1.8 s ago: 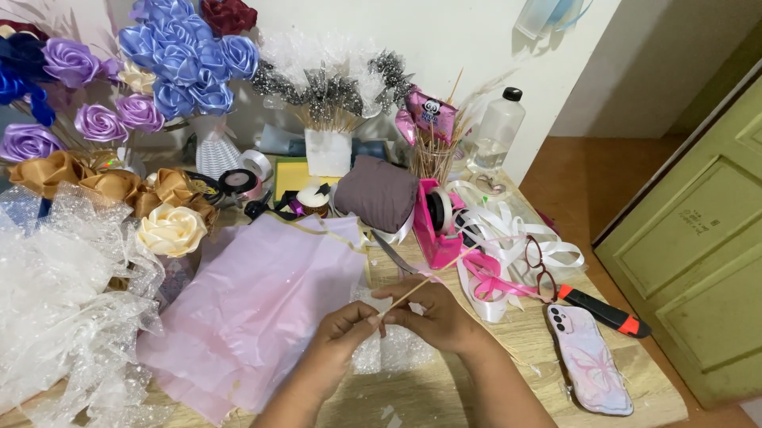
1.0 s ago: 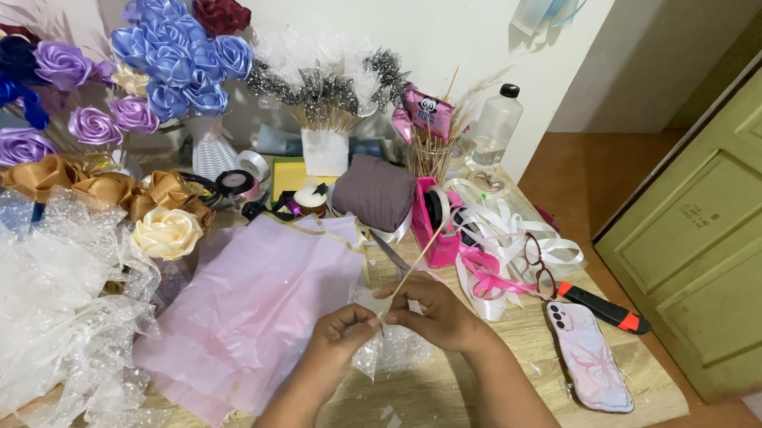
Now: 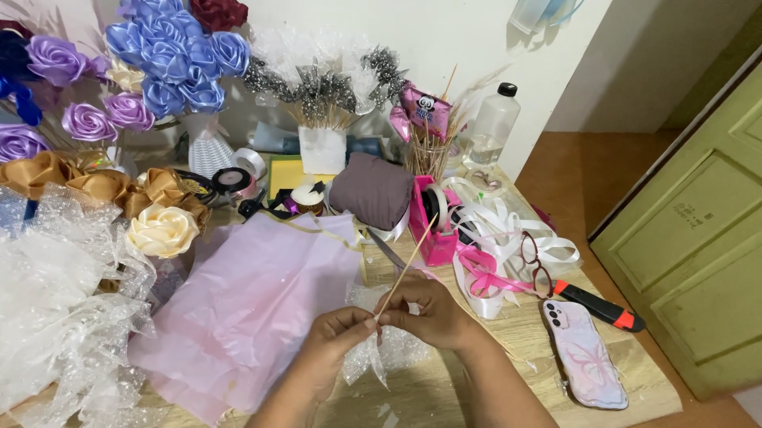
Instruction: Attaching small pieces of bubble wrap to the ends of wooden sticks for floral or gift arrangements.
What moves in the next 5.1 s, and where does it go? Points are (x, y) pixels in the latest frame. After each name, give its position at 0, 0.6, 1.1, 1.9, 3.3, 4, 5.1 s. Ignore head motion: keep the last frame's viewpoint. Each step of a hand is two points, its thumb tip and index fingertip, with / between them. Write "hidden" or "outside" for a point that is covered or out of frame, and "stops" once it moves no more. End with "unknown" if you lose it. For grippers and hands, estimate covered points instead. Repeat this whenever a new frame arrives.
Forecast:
wooden stick with bubble wrap tip: (395, 285) (397, 285) (394, 285) (396, 284) (399, 292) (398, 283) (391, 265)
left hand: (376, 324)/(379, 332) (371, 317)/(373, 320) (375, 322)/(375, 328) (377, 323)/(377, 334) (377, 331)/(377, 337) (379, 325)/(387, 321) (377, 315)/(377, 317)
right hand: (377, 319)/(377, 317) (375, 311)/(372, 309) (380, 314)/(372, 299) (379, 315)/(371, 301) (380, 321)/(377, 325) (380, 317)/(391, 323) (452, 222)/(442, 230)

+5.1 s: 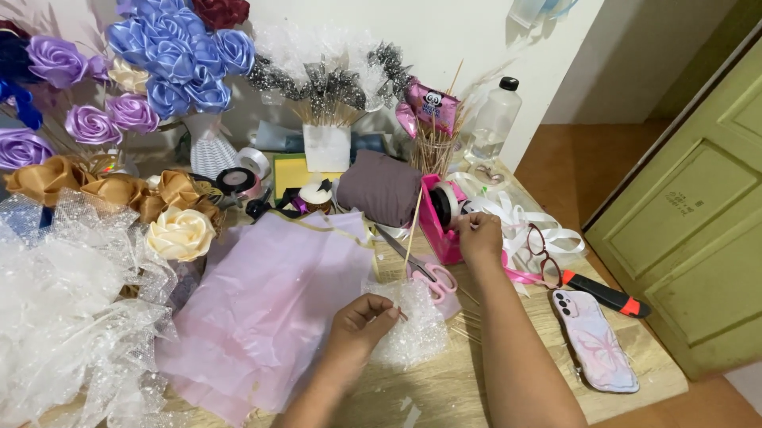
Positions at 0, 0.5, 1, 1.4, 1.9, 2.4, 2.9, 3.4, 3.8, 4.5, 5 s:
wooden stick with bubble wrap tip: (407, 262) (399, 257) (398, 259) (394, 261) (404, 273) (407, 278) (408, 277) (405, 273) (406, 271) (415, 286) (408, 277)
left hand: (396, 312)/(395, 313) (391, 310)/(392, 310) (390, 312)/(390, 311) (385, 308)/(384, 301) (393, 310)/(392, 304) (400, 313)/(396, 304) (392, 309)/(393, 309) (387, 310)/(387, 311) (384, 309)/(384, 311) (392, 317)/(388, 322) (393, 318)/(385, 308)
right hand: (461, 216)/(451, 225) (467, 231)/(465, 236) (466, 236)/(465, 237) (464, 230)/(460, 232) (414, 308)/(413, 312) (406, 307)/(406, 311) (402, 307)/(404, 306) (401, 304)/(398, 295) (410, 307)/(394, 267) (397, 316)/(389, 310) (396, 304)/(396, 305)

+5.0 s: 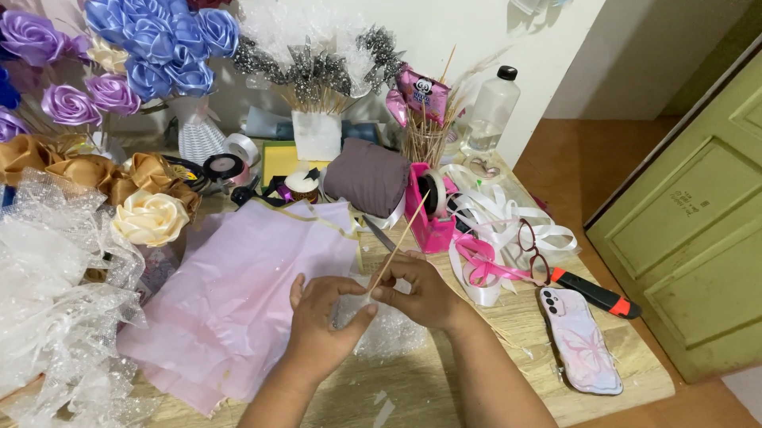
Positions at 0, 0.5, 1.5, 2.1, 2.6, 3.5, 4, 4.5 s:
wooden stick with bubble wrap tip: (386, 265) (382, 271) (379, 266) (381, 270) (397, 271) (402, 266) (379, 335) (375, 286)
left hand: (370, 307)/(362, 296) (369, 305)/(369, 312) (367, 302)/(371, 311) (375, 311)/(370, 308) (373, 310)/(377, 321) (337, 287)/(363, 287) (363, 303)/(379, 290) (374, 308)/(381, 307)
right hand: (370, 292)/(371, 293) (374, 298)/(364, 288) (373, 294)/(370, 291) (373, 295)/(371, 298) (378, 303)/(372, 297) (384, 287)/(404, 296) (355, 327)/(379, 341) (379, 285)/(375, 291)

